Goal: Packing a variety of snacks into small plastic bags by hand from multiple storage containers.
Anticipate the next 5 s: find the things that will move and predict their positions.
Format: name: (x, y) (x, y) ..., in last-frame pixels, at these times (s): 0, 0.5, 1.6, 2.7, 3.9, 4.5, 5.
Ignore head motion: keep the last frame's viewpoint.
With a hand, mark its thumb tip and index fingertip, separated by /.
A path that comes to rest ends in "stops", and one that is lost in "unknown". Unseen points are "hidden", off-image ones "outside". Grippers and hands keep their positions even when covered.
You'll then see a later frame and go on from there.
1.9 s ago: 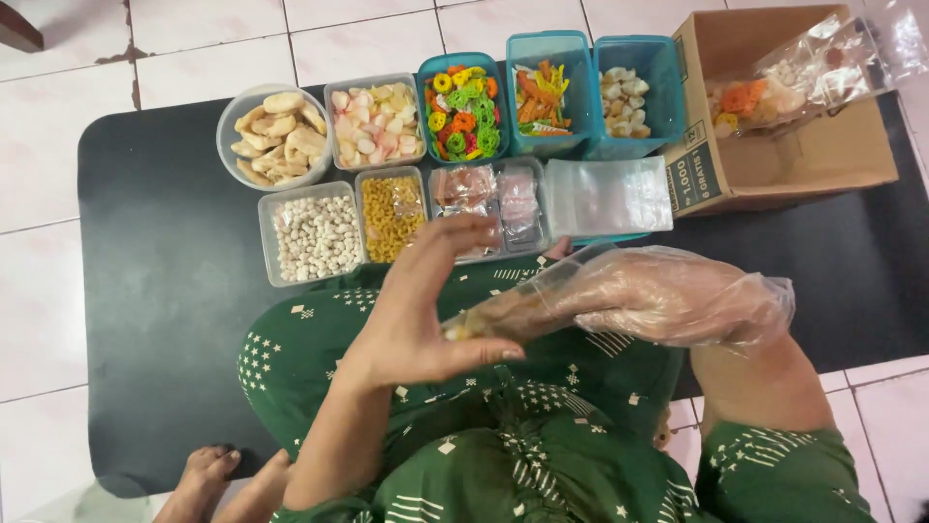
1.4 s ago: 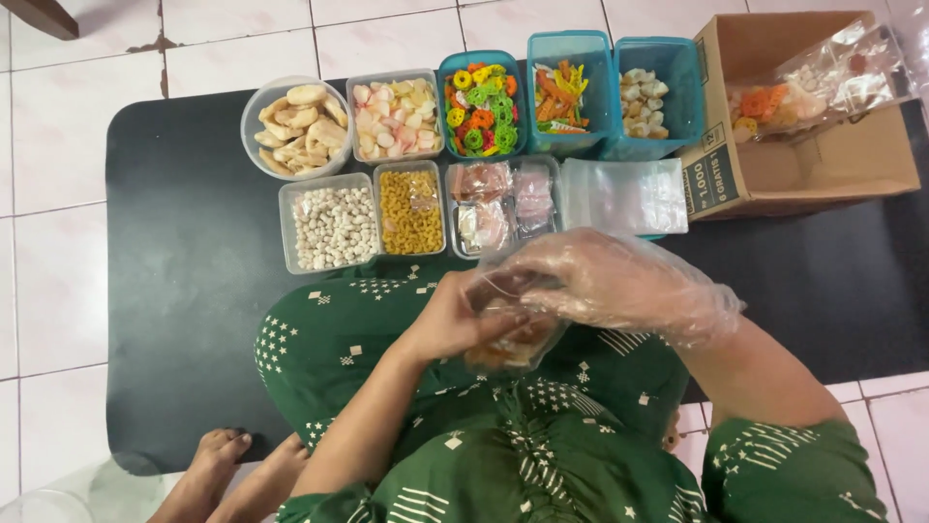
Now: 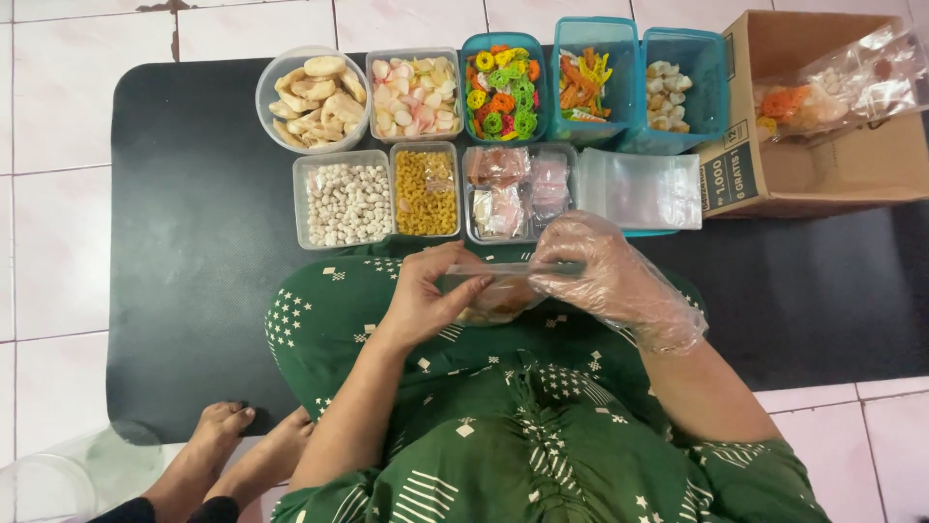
clear zip bag filled with mixed snacks: (498, 292) (497, 298) (501, 305) (500, 302) (503, 306) (505, 310) (508, 316)
left hand: (489, 279)/(489, 276) (499, 287)/(497, 280) (506, 285)/(502, 284) (478, 282)/(471, 286) stops
right hand: (529, 278)/(536, 274) (522, 286)/(526, 282) (529, 287)/(532, 287) (549, 285)/(557, 285) (551, 282)/(557, 282) (542, 294)/(541, 294) (608, 264)/(609, 184)

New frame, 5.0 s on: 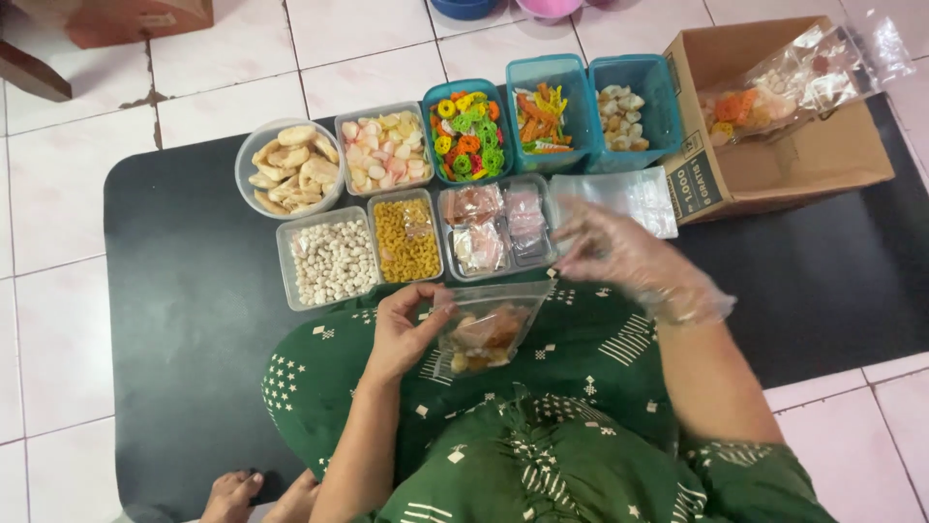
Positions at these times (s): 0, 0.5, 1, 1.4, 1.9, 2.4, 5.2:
clear zip bag filled with mixed snacks: (486, 328) (482, 308) (493, 312) (492, 313) (496, 319) (514, 311) hidden
left hand: (456, 307)/(450, 305) (455, 295)/(451, 301) (470, 289)/(462, 292) (470, 292)/(460, 302) (473, 296)/(463, 303) (478, 292)/(473, 298) (488, 283)/(490, 272)
right hand: (571, 266)/(560, 192) (543, 299)/(534, 267) (539, 274)/(539, 271) (533, 289)/(533, 281) (529, 297)/(534, 295) (545, 287)/(549, 287) unknown

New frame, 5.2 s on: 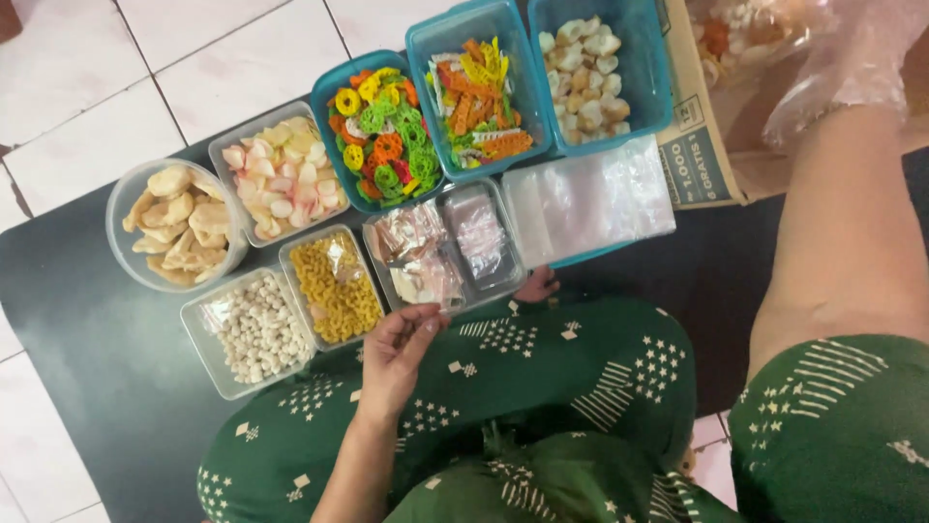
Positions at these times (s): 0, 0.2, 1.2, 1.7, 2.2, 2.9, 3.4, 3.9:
left hand: (435, 325)/(436, 309) (440, 320)/(443, 305) (417, 332)/(420, 313) (412, 405)/(411, 380) outside (210, 508)/(217, 510) (205, 506)/(213, 506) (209, 509)/(212, 503)

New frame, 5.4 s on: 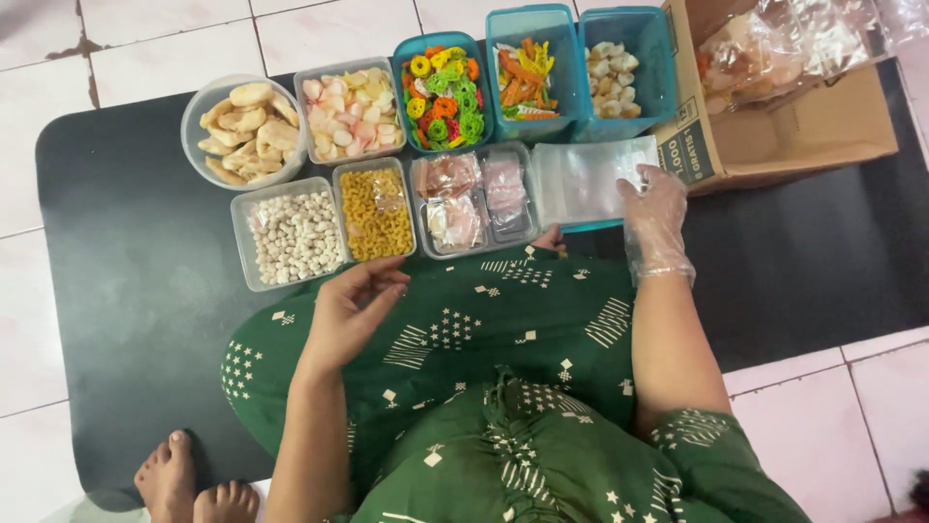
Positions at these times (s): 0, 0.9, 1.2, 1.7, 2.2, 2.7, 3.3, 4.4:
clear plastic zip bag: (598, 180) (598, 180) (598, 180) (596, 176) (594, 175) (596, 183) (590, 182) (477, 278)
left hand: (400, 294)/(400, 263) (365, 265)/(368, 251) (367, 264)/(370, 251) (367, 264)/(369, 250) (368, 267)/(370, 251) (370, 272)/(371, 256) (377, 272)/(378, 257) (488, 297)/(462, 229)
right hand: (621, 185)/(641, 172) (593, 193)/(639, 165) (598, 197)/(648, 165) (597, 196)/(650, 173) (626, 193)/(657, 177) (634, 193)/(654, 180) (652, 187)/(656, 191) (536, 303)/(528, 284)

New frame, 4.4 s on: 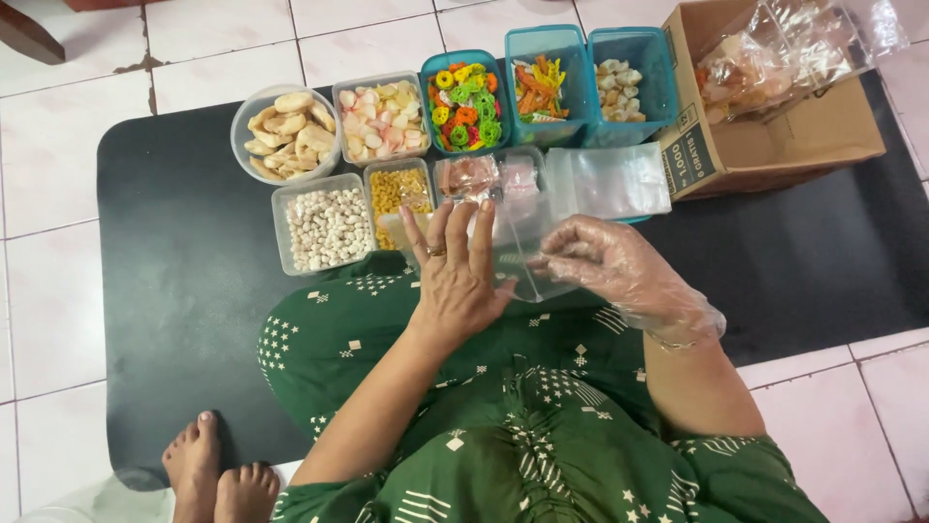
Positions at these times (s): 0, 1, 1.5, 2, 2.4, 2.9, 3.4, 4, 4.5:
clear plastic zip bag: (501, 247) (511, 248) (504, 251) (504, 252) (494, 245) (506, 263) (512, 236) (496, 234) (484, 210)
left hand: (509, 273)/(490, 198) (529, 265)/(503, 203) (524, 258)/(504, 210) (513, 262)/(503, 209) (515, 260)/(476, 207) (520, 263)/(493, 212) (543, 275)/(486, 200) (517, 257)/(478, 196) (501, 233)/(459, 170)
right hand: (555, 270)/(548, 255) (524, 320)/(490, 254) (522, 336)/(486, 264) (514, 319)/(495, 285) (546, 271)/(533, 250) (532, 265)/(557, 209) (543, 239)/(556, 239) (616, 148)/(608, 144) (629, 114)/(628, 97)

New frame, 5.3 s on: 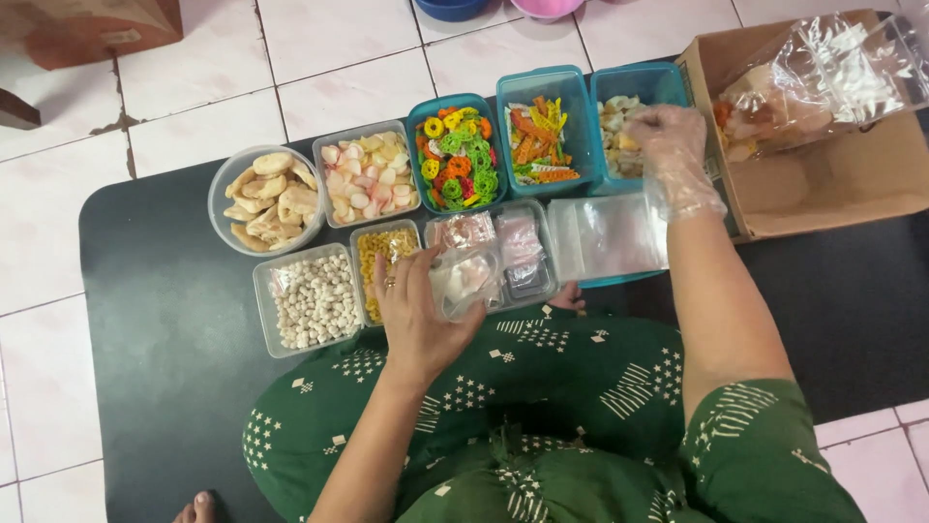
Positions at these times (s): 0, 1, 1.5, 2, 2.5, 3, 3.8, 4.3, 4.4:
clear plastic zip bag: (467, 280) (474, 279) (475, 280) (475, 281) (496, 278) (491, 288) (486, 280) (494, 284) (494, 287)
left hand: (485, 297)/(440, 248) (504, 302)/(446, 245) (501, 304)/(448, 247) (498, 300)/(447, 246) (510, 311)/(461, 248) (515, 316)/(462, 254) (498, 309)/(454, 251) (516, 310)/(459, 253) (517, 314)/(463, 254)
right hand: (625, 125)/(628, 125) (589, 151)/(617, 141) (628, 150)/(642, 148) (632, 153)/(637, 150) (555, 242)/(551, 223) (631, 140)/(644, 129) (590, 171)/(582, 160) (631, 122)/(641, 103) (634, 142)/(649, 130)

